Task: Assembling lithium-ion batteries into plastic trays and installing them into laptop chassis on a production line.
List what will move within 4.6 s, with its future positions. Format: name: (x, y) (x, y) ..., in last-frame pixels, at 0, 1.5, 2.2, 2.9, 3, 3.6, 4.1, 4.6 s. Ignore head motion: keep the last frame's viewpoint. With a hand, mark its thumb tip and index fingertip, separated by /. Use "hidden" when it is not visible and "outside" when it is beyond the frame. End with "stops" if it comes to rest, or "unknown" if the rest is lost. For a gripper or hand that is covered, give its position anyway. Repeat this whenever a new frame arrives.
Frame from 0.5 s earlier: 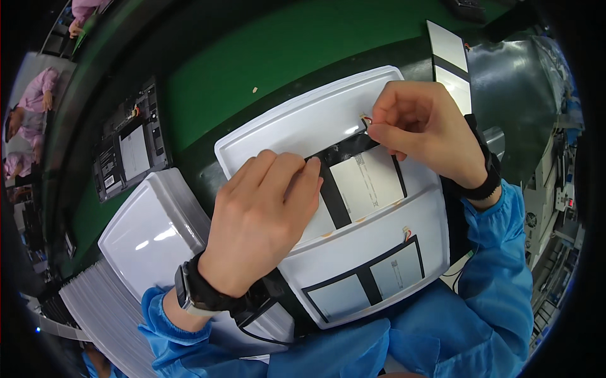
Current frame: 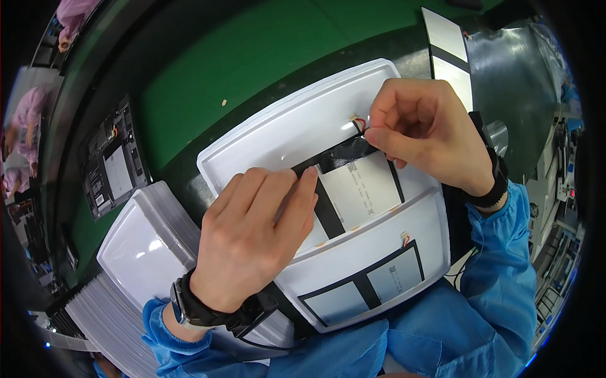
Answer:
black tape strip: (344, 153) (342, 153) (343, 151) (351, 140) stops
black tape strip: hidden hidden hidden hidden hidden hidden (495, 165) (523, 203)
clear sheet of black tape strips: hidden hidden hidden (451, 176) (451, 176) (451, 176) (482, 178) (475, 128)
left hand: (298, 202)/(306, 175) (296, 215)/(316, 170) (299, 212)/(312, 167) (306, 197)/(319, 153) (304, 193)/(318, 151) (450, 164)/(454, 137) (476, 169)/(460, 164) (454, 132)/(453, 80)
right hand: (373, 139)/(379, 137) (373, 138)/(382, 135) (377, 138)/(382, 120) (488, 151)/(490, 114) (503, 160)/(507, 132) (494, 174)/(516, 145) (515, 173)/(525, 171) (543, 212)/(545, 205)

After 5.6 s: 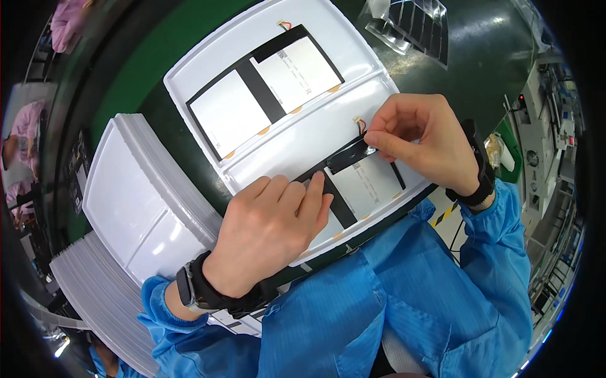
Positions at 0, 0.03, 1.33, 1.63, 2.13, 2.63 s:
black tape strip: (348, 156) (349, 156) (347, 154) (354, 143) (344, 145) (344, 145)
left hand: (316, 199)/(320, 179) (316, 199)/(320, 179) (309, 207)/(327, 170) (306, 203)/(326, 169) (274, 134)/(261, 88) (281, 109)/(234, 62)
right hand: (372, 137)/(377, 137) (372, 137)/(376, 138) (378, 138)/(386, 116) (365, 129)/(381, 54) (390, 113)/(390, 64) outside

